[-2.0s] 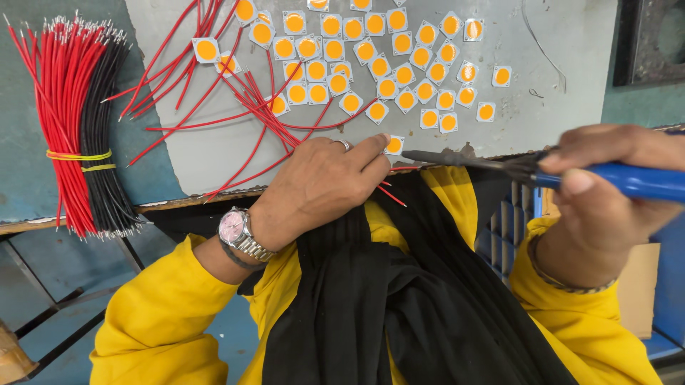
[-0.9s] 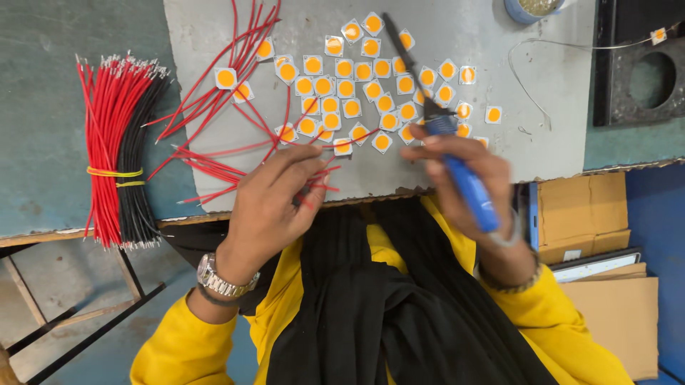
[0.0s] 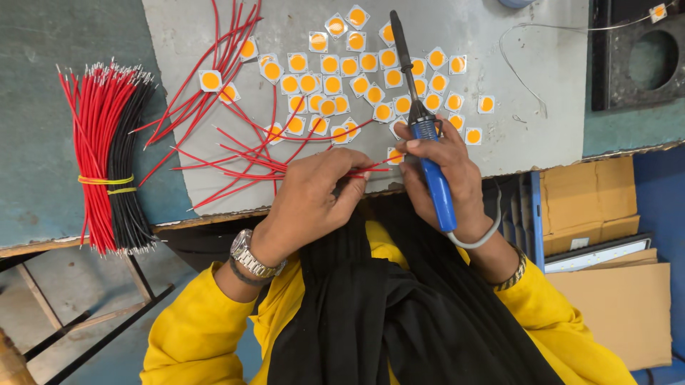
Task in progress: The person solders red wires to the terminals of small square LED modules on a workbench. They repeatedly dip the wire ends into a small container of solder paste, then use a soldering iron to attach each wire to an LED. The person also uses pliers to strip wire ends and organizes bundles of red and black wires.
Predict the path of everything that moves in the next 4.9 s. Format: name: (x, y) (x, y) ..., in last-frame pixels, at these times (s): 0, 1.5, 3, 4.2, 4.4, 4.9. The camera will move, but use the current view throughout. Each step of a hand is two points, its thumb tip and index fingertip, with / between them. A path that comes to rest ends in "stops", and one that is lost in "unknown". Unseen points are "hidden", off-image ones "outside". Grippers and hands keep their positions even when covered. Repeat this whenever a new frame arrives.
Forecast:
blue soldering iron: (424, 128) (481, 94) (565, 133) (588, 113) (592, 109) (591, 115)
loose bunch of red wires: (273, 168) (354, 111) (365, 123) (372, 88) stops
square LED module: (395, 155) (437, 129) (445, 119) stops
left hand: (365, 175)/(364, 162) (435, 128)/(433, 121) (438, 147)/(441, 134) (438, 117)/(440, 108) (439, 115)/(442, 107) (441, 115)/(445, 104)
right hand: (405, 161)/(414, 143) (455, 126)/(475, 103) (553, 151)/(579, 124) (572, 99)/(577, 97) (568, 96)/(573, 96) (568, 100)/(571, 102)

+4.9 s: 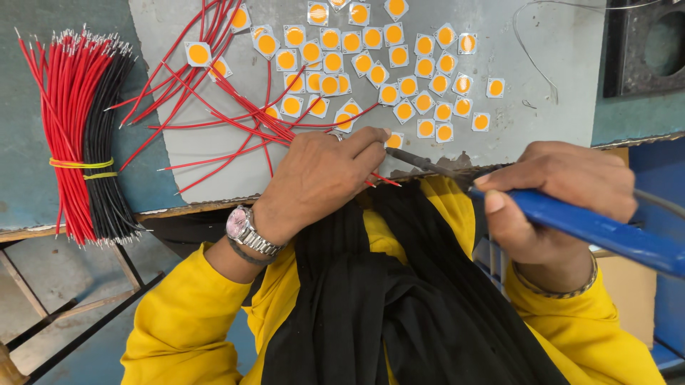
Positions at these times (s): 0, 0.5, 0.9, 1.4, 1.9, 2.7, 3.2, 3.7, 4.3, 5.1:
blue soldering iron: (519, 202) (526, 195) outside outside outside (672, 164) (529, 111) (462, 93) (482, 91) (616, 184)
loose bunch of red wires: (278, 132) (280, 132) (256, 117) (266, 123) (240, 121) (122, 124) (260, 136) (255, 134) (280, 103) (288, 105)
square LED module: (393, 140) (393, 140) (377, 141) (368, 147) (355, 67) outside outside stops
left hand: (364, 164)/(368, 153) (364, 165)/(368, 153) (369, 156)/(369, 139) (359, 158)/(358, 147) (343, 127)/(344, 108) (221, 80)/(225, 60) (370, 143)/(378, 124) (382, 144)/(383, 137) (400, 166)/(397, 140) (406, 168)/(408, 132)
right hand: (491, 182)/(499, 178) (507, 179)/(514, 172) outside outside outside outside/(663, 154) (510, 159)/(518, 132) (417, 139)/(445, 112) (448, 138)/(476, 102) (603, 175)/(590, 164)

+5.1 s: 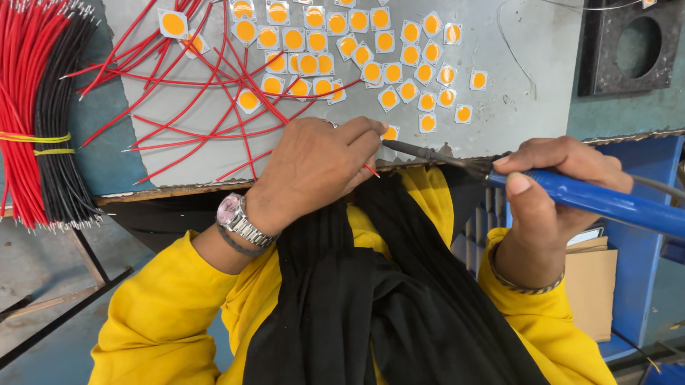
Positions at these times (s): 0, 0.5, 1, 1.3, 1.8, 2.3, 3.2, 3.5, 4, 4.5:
blue soldering iron: (527, 182) (517, 190) (525, 183) (521, 183) (548, 170) (418, 79) (417, 107) (407, 114) (496, 141) (502, 182)
loose bunch of red wires: (270, 109) (272, 108) (273, 108) (273, 108) (272, 109) (223, 131) (245, 136) (245, 142) (241, 142) (239, 140)
square LED module: (390, 134) (390, 134) (390, 134) (390, 134) (390, 135) (327, 18) (350, 52) stops
square LED module: (389, 98) (389, 98) (389, 98) (389, 98) (389, 98) (389, 97) (380, 135) (374, 140) stops
left hand: (373, 167)/(374, 136) (372, 167)/(367, 144) (373, 167)/(371, 141) (374, 167)/(373, 141) (373, 167)/(370, 143) (332, 115)/(326, 88) (351, 162)/(349, 150) (354, 177)/(354, 155) stops
right hand: (515, 174)/(512, 166) (497, 177)/(499, 165) (507, 173)/(508, 163) (501, 171)/(501, 157) (545, 157)/(545, 142) (416, 117)/(413, 98) (384, 144)/(405, 116) (378, 149)/(398, 124) (496, 167)/(520, 132) (480, 166)/(486, 159)

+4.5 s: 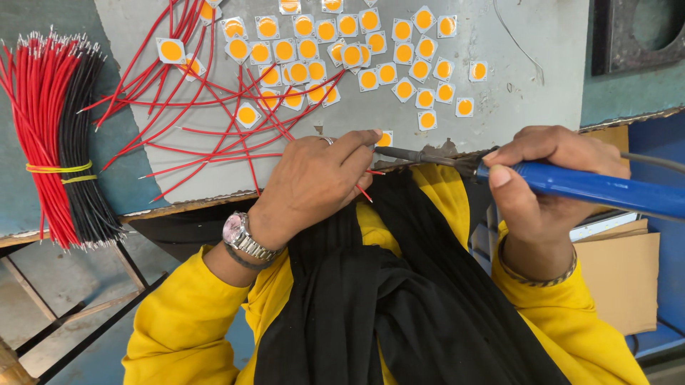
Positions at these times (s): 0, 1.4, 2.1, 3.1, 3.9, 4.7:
blue soldering iron: (519, 175) (523, 165) (532, 177) (447, 119) (415, 115) (423, 104)
loose bunch of red wires: (252, 150) (254, 148) (255, 147) (249, 130) (252, 140) (252, 141)
square LED module: (383, 139) (383, 139) (386, 138) (357, 67) stops
square LED module: (427, 120) (427, 120) (427, 120) (397, 131) (385, 135) (392, 129)
left hand: (366, 178)/(364, 151) (369, 174)/(361, 154) (369, 174)/(363, 155) (349, 136)/(352, 119) (363, 159)/(357, 154) (364, 160)/(359, 156)
right hand: (493, 161)/(501, 152) (497, 153)/(503, 151) (502, 164)/(512, 157) (435, 147)/(440, 131) (400, 140)/(407, 126) (400, 136)/(416, 115)

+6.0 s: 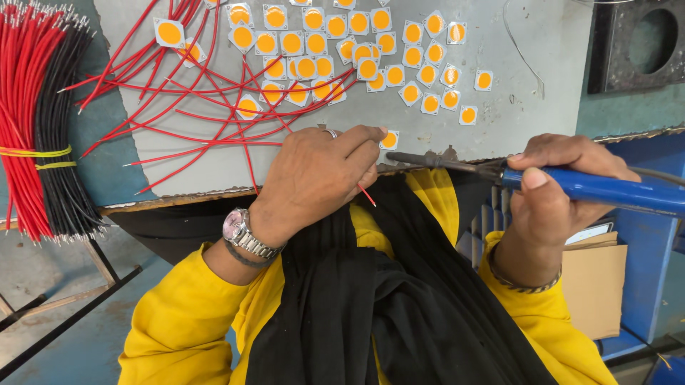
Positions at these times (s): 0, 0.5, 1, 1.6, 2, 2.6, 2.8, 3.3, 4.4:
blue soldering iron: (535, 180) (531, 175) (529, 181) (528, 176) (517, 202) (521, 121) (478, 84) (449, 104) (505, 126)
square LED module: (389, 140) (390, 138) (390, 138) (390, 138) (390, 138) (384, 140) (397, 105) (369, 64) (369, 64)
square LED module: (411, 93) (411, 93) (411, 93) (411, 93) (411, 93) (411, 93) (411, 93) (411, 93) (383, 135)
left hand: (366, 164)/(361, 153) (369, 165)/(362, 154) (371, 164)/(366, 151) (372, 166)/(367, 155) (372, 167)/(366, 158) (369, 163)/(365, 154) (362, 149)/(360, 129) (364, 141)/(367, 122) (367, 158)/(359, 150)
right hand: (540, 168)/(537, 159) (531, 166)/(526, 156) (519, 169)/(520, 156) (512, 164)/(513, 152) (492, 184)/(495, 175) (525, 143)/(525, 109) (455, 122)/(465, 93) (409, 140)/(432, 116) (496, 159)/(517, 137)

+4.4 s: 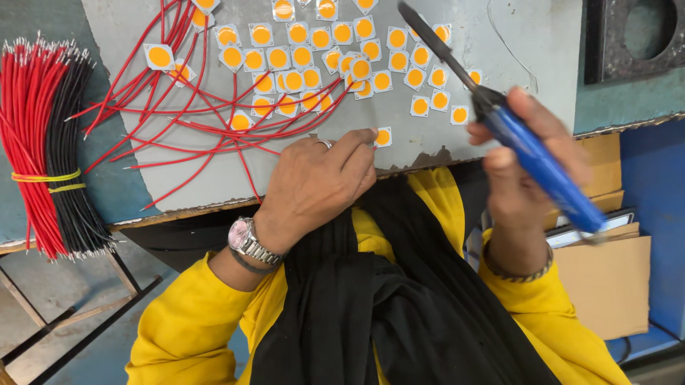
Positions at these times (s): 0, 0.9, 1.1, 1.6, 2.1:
blue soldering iron: (503, 121) (517, 182) (515, 182) (527, 176) (517, 177)
right hand: (496, 155)/(517, 131) (488, 165)/(494, 153) (484, 166)/(488, 155) (503, 161)/(508, 149) (487, 160)/(494, 150)

